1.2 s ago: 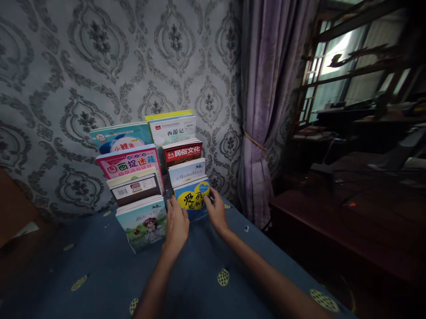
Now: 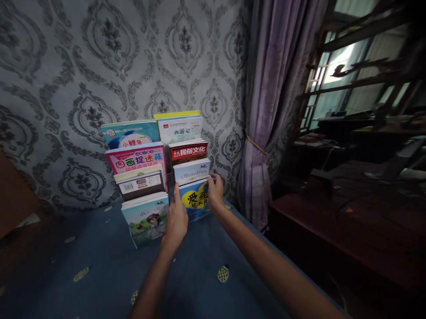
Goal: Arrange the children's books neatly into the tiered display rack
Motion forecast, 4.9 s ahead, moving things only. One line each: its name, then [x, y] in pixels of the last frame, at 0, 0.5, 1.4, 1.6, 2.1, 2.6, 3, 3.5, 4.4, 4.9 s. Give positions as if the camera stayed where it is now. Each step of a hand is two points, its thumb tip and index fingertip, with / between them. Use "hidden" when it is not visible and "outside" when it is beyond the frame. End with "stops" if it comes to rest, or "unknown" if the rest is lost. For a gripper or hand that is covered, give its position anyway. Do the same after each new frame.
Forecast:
left hand: [181, 205]/[175, 183] [181, 202]/[176, 183] [184, 211]/[176, 193] [187, 236]/[190, 224] [187, 237]/[191, 221] [187, 238]/[190, 221] [187, 238]/[190, 221] [187, 237]/[191, 222] [184, 226]/[189, 213] [183, 225]/[183, 214]
right hand: [209, 177]/[207, 175] [212, 181]/[207, 180] [209, 204]/[209, 198] [209, 205]/[209, 198] [201, 200]/[205, 185] [187, 197]/[187, 183] [189, 201]/[188, 187] [189, 200]/[188, 186] [192, 199]/[189, 180] [210, 211]/[212, 201]

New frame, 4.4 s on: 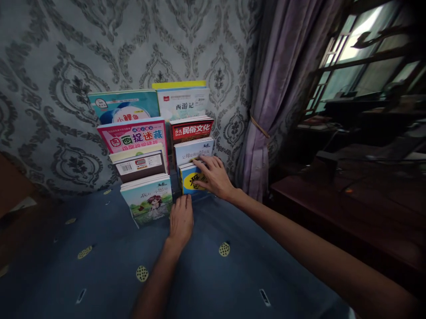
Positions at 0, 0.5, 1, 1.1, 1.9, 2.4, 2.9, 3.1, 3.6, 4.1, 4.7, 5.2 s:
left hand: [186, 208]/[191, 195] [186, 207]/[185, 196] [187, 204]/[182, 190] [187, 204]/[182, 190] [190, 201]/[182, 186] [191, 199]/[182, 184] [191, 200]/[181, 183] [188, 199]/[180, 184] [188, 201]/[183, 185] stops
right hand: [195, 180]/[192, 161] [213, 193]/[214, 183] [213, 196]/[212, 184] [213, 197]/[212, 184] [213, 186]/[214, 177] [212, 179]/[209, 170] [210, 183]/[209, 173] [211, 184]/[211, 174] stops

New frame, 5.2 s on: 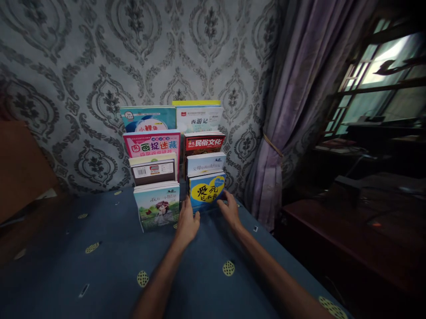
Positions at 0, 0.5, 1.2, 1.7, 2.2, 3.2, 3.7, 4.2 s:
right hand: [218, 200]/[218, 190] [221, 202]/[219, 190] [220, 206]/[216, 197] [219, 205]/[216, 195] [219, 207]/[216, 195] [220, 201]/[221, 186] [218, 202]/[221, 187] [223, 190]/[222, 175]

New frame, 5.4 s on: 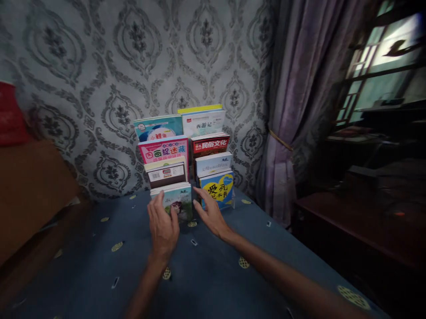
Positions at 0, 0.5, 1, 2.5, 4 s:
left hand: [171, 206]/[163, 190] [159, 198]/[152, 187] [161, 197]/[154, 188] [158, 220]/[149, 204] [87, 284]/[92, 275]
right hand: [196, 200]/[192, 187] [186, 191]/[185, 183] [185, 191]/[189, 176] [185, 208]/[196, 188] [191, 235]/[185, 223]

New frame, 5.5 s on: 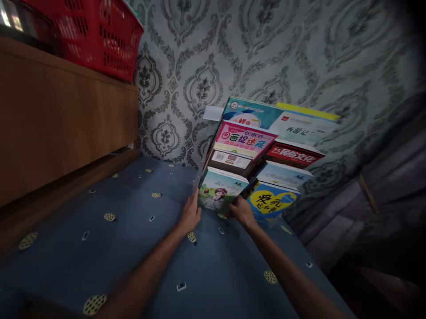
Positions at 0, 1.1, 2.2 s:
left hand: [199, 209]/[197, 188] [211, 180]/[198, 167] [252, 203]/[252, 184]
right hand: [230, 204]/[228, 198] [233, 192]/[238, 181] [273, 203]/[272, 192]

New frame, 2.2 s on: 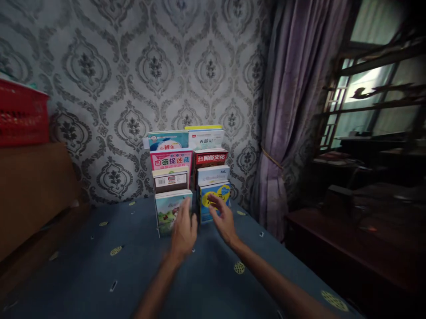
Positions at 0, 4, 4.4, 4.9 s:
left hand: [192, 213]/[189, 197] [205, 176]/[198, 170] [209, 192]/[199, 186] [211, 194]/[202, 184]
right hand: [209, 204]/[208, 194] [230, 168]/[223, 174] [234, 185]/[225, 183] [233, 188]/[226, 185]

